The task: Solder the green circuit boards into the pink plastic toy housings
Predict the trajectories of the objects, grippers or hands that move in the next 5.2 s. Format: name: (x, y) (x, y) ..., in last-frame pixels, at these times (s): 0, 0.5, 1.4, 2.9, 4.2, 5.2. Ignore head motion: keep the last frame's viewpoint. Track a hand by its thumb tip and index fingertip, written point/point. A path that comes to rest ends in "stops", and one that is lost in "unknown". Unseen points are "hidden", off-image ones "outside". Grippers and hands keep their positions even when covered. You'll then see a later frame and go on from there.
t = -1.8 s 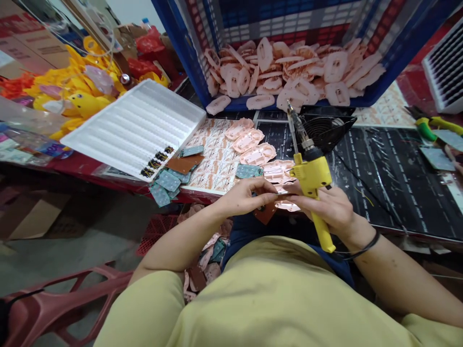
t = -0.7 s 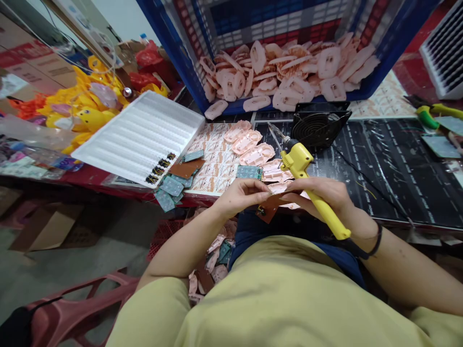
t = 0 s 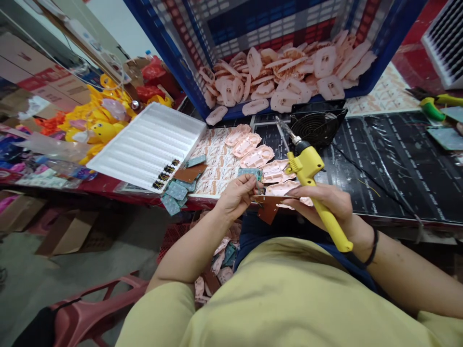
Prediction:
yellow soldering gun: (308, 171) (311, 170) (315, 169) (306, 159) (315, 140) (309, 155)
left hand: (260, 178)/(254, 182) (250, 170)/(251, 171) (249, 157)/(252, 158) (262, 158)/(262, 160) (262, 159)/(262, 161) (266, 162)/(264, 165)
right hand: (287, 203)/(292, 198) (291, 197)/(293, 194) (301, 190)/(299, 189) (306, 162)/(304, 153) (317, 142)/(321, 140) (312, 159)/(313, 157)

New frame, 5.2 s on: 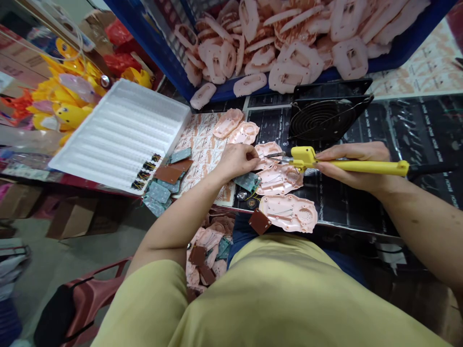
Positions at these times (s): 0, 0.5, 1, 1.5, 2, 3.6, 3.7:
yellow soldering gun: (310, 160) (315, 156) (312, 157) (345, 139) (386, 180) (327, 188) (321, 193)
green circuit board with wires: (247, 181) (247, 181) (247, 181) (247, 181) (247, 181) (276, 183) (275, 186)
pink plastic toy housing: (280, 180) (280, 180) (280, 180) (280, 180) (280, 180) (294, 169) (295, 171)
left hand: (259, 161)/(256, 163) (258, 160)/(256, 163) (258, 161)/(255, 164) (243, 181)/(241, 158) (241, 185)/(244, 160) (273, 218)/(287, 180) (273, 217)/(289, 182)
right hand: (314, 166)/(316, 162) (318, 163)/(321, 159) (317, 164)/(319, 159) (365, 144)/(364, 117) (351, 216)/(349, 198) (296, 221)/(302, 207) (295, 222)/(301, 210)

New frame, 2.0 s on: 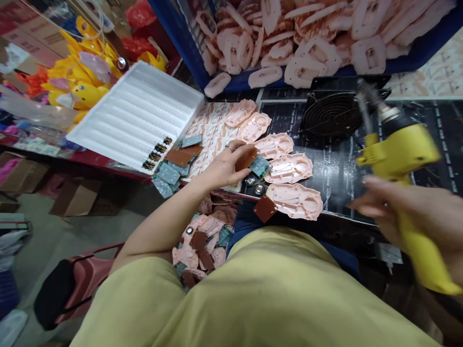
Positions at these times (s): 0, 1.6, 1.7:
yellow soldering gun: (398, 164) (335, 178) (329, 181)
green circuit board with wires: (259, 166) (283, 172) (282, 175)
pink plastic toy housing: (294, 200) (301, 194) (301, 197)
pink plastic toy housing: (288, 169) (303, 159) (304, 162)
left hand: (250, 171)/(254, 147) (278, 206)/(295, 169) (277, 205)/(297, 171)
right hand: (358, 201)/(359, 181) (301, 210)/(308, 195) (300, 210)/(308, 197)

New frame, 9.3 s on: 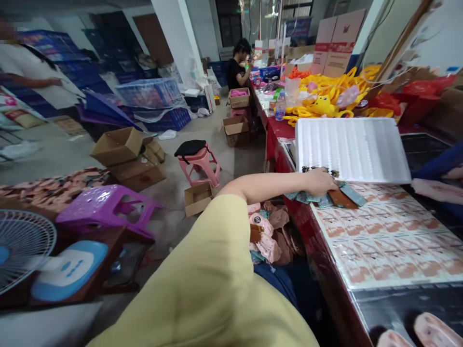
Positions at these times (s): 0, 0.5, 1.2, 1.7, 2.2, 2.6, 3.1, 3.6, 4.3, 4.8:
pink plastic toy housing: (394, 340) (394, 340) (394, 340) (394, 340) (394, 340) (394, 340) outside outside stops
green circuit board with wires: hidden (368, 139) outside outside outside outside (331, 283) (334, 300) (331, 298) (330, 302)
left hand: (331, 191)/(335, 194) (351, 146)/(354, 143) outside outside outside outside outside outside outside outside

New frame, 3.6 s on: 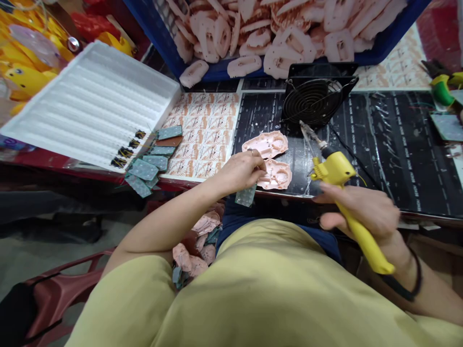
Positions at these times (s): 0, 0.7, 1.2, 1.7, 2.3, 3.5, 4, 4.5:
yellow soldering gun: (336, 174) (324, 197) (318, 203) (339, 199) (329, 195) (333, 187) (316, 167) hidden
green circuit board with wires: (246, 195) (245, 196) (247, 198) (248, 198) (248, 195) (249, 203) (248, 205) (247, 195)
left hand: (263, 173)/(263, 175) (261, 168)/(263, 171) (264, 175)/(262, 177) (265, 175)/(262, 176) (259, 171)/(263, 171) (270, 169)/(268, 171) (266, 170)/(267, 173) (163, 142)/(166, 138)
right hand: (318, 215)/(324, 187) (327, 210)/(344, 191) (320, 218)/(325, 214) (340, 212)/(342, 211) (335, 207)/(349, 191) (341, 201)/(345, 195) (312, 192)/(304, 174) unknown

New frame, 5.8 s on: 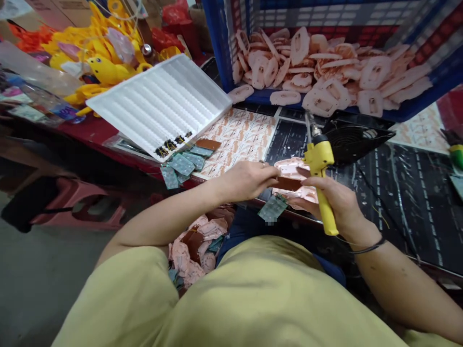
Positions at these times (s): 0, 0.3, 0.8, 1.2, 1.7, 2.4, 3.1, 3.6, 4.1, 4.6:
yellow soldering gun: (319, 162) (353, 170) (346, 185) (341, 151) (327, 160) (346, 190) (353, 191) (351, 194) (339, 195) (351, 194)
pink plastic toy housing: (292, 169) (292, 169) (292, 169) (295, 168) (302, 170) stops
brown-backed circuit board with wires: (287, 183) (311, 198) (310, 206) (256, 194) (264, 180) stops
left hand: (273, 179)/(277, 178) (290, 183)/(291, 160) (316, 178)/(303, 178) (293, 168)/(281, 167) (289, 167)/(290, 169) (292, 164)/(292, 165) (292, 163)/(292, 166) (294, 169)/(292, 169) stops
right hand: (296, 197)/(302, 186) (321, 196)/(332, 195) (315, 207)/(325, 209) (320, 181)/(319, 172) (318, 185)/(314, 177) (347, 200)/(355, 190) (356, 202)/(365, 196) (349, 207)/(370, 188) (338, 210)/(343, 207) (347, 208)/(365, 195)

